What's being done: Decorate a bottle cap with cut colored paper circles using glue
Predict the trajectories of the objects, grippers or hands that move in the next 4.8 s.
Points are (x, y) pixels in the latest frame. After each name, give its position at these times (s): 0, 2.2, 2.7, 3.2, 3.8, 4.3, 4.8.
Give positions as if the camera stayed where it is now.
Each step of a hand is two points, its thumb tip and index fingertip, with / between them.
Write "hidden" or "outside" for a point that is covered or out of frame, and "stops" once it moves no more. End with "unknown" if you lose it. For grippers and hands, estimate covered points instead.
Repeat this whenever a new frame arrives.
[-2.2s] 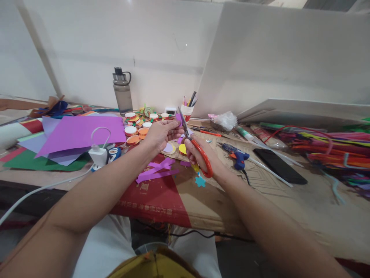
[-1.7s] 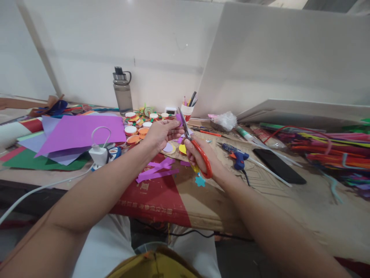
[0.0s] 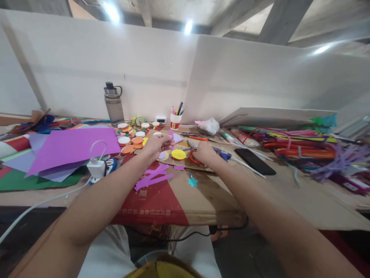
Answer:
right hand: (192, 152)/(195, 152) (260, 161)/(259, 161) (254, 154)/(259, 159) (260, 149)/(259, 160) (261, 149)/(258, 159) (254, 153)/(258, 160) unknown

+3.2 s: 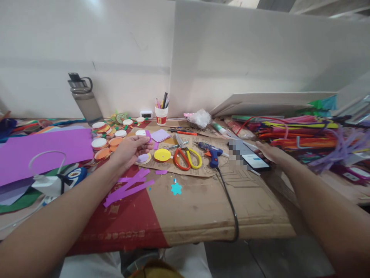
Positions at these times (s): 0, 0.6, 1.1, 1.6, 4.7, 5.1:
small purple paper cutout: (148, 135) (148, 135) (148, 135) (147, 134) (149, 137) (154, 142)
black smartphone: (250, 155) (249, 155) (250, 155) hidden hidden (245, 162)
left hand: (149, 138)/(149, 140) (149, 138)/(148, 140) (149, 138)/(148, 140) (149, 137)/(148, 139) (152, 139)/(150, 142) (156, 146)/(154, 149)
right hand: (254, 142)/(253, 153) (254, 142)/(252, 153) (247, 146)/(252, 154) unknown

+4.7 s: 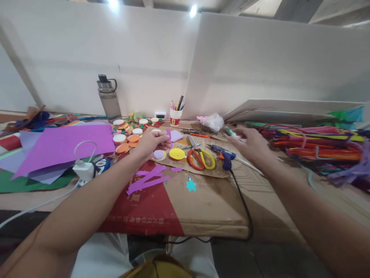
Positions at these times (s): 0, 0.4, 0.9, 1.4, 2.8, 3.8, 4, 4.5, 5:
red and yellow handled scissors: (198, 154) (198, 154) (198, 154) (198, 154) (183, 148) (179, 152) (179, 152) (177, 152) (191, 147)
small purple paper cutout: (169, 134) (173, 139) (178, 144) (180, 150) (164, 125) (164, 127) (164, 128) (165, 128) (167, 133)
left hand: (171, 136)/(169, 139) (174, 143)/(173, 145) (179, 143)/(178, 148) (182, 151)/(179, 153) (165, 129)/(164, 131) (167, 131)/(163, 134) (167, 131)/(163, 134) (167, 131)/(163, 134) (168, 134)/(166, 136)
right hand: (227, 138)/(230, 136) (174, 139)/(173, 137) (179, 140)/(180, 141) (182, 144)/(184, 145) (176, 150)/(175, 143) (171, 154)/(171, 149) (171, 154)/(171, 150) (171, 156)/(170, 151) (189, 145)/(188, 143)

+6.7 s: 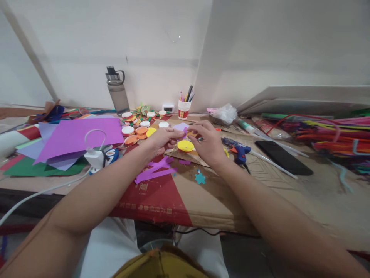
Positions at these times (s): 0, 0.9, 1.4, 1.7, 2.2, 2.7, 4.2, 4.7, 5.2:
small purple paper cutout: (186, 130) (189, 141) (189, 142) (192, 149) (195, 152) (195, 149) (192, 129) (193, 130) (195, 134)
lavender paper circle: (164, 146) (164, 146) (167, 146) (166, 146) (166, 145) (166, 142) (188, 142) (189, 140) (182, 136)
left hand: (187, 134)/(182, 136) (167, 135)/(160, 138) (164, 146)/(161, 143) (164, 145)/(161, 142) (163, 142)/(162, 142) (164, 139)/(163, 136) (190, 135)/(187, 139) (192, 135)/(188, 138) (181, 128)/(181, 130)
right hand: (191, 134)/(186, 130) (190, 142)/(190, 144) (190, 144)/(191, 146) (193, 150)/(196, 153) (196, 151)/(199, 154) (196, 148)/(199, 151) (188, 130)/(191, 133) (189, 130)/(192, 132) (193, 137)/(196, 135)

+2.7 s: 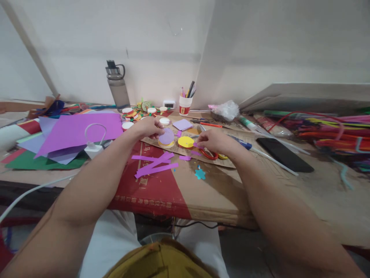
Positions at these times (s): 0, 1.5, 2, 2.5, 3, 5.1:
small purple paper cutout: (195, 144) (192, 124) (193, 125) (195, 129) (187, 141) (187, 142)
lavender paper circle: (166, 137) (187, 137) (187, 136) (181, 131) (181, 127) (173, 126)
blue hot glue gun: (243, 144) (243, 144) (243, 144) (243, 144) (243, 144) (209, 112)
left hand: (164, 135)/(163, 131) (190, 130)/(187, 135) (192, 130)/(188, 133) (181, 124)/(182, 125) (185, 131)/(184, 129) (174, 124)/(173, 123)
right hand: (196, 144)/(199, 147) (189, 126)/(191, 129) (189, 126)/(193, 128) (193, 133)/(196, 131) (189, 140)/(189, 140) (203, 123)/(201, 124)

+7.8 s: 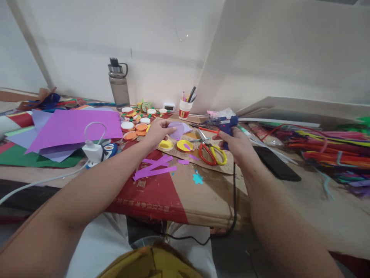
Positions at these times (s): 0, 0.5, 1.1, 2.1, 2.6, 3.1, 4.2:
small purple paper cutout: (187, 146) (187, 146) (187, 146) (188, 144) (194, 134) (198, 129) (192, 134)
lavender paper circle: (176, 131) (177, 132) (176, 129) (177, 131) (180, 133) (184, 138) (186, 141)
blue hot glue gun: (224, 124) (227, 135) (230, 145) (236, 149) stops
left hand: (177, 129)/(177, 126) (178, 130)/(178, 127) (176, 127)/(174, 125) (179, 130)/(177, 128) (179, 132)/(178, 129) (187, 138)/(185, 136) (190, 140)/(188, 138)

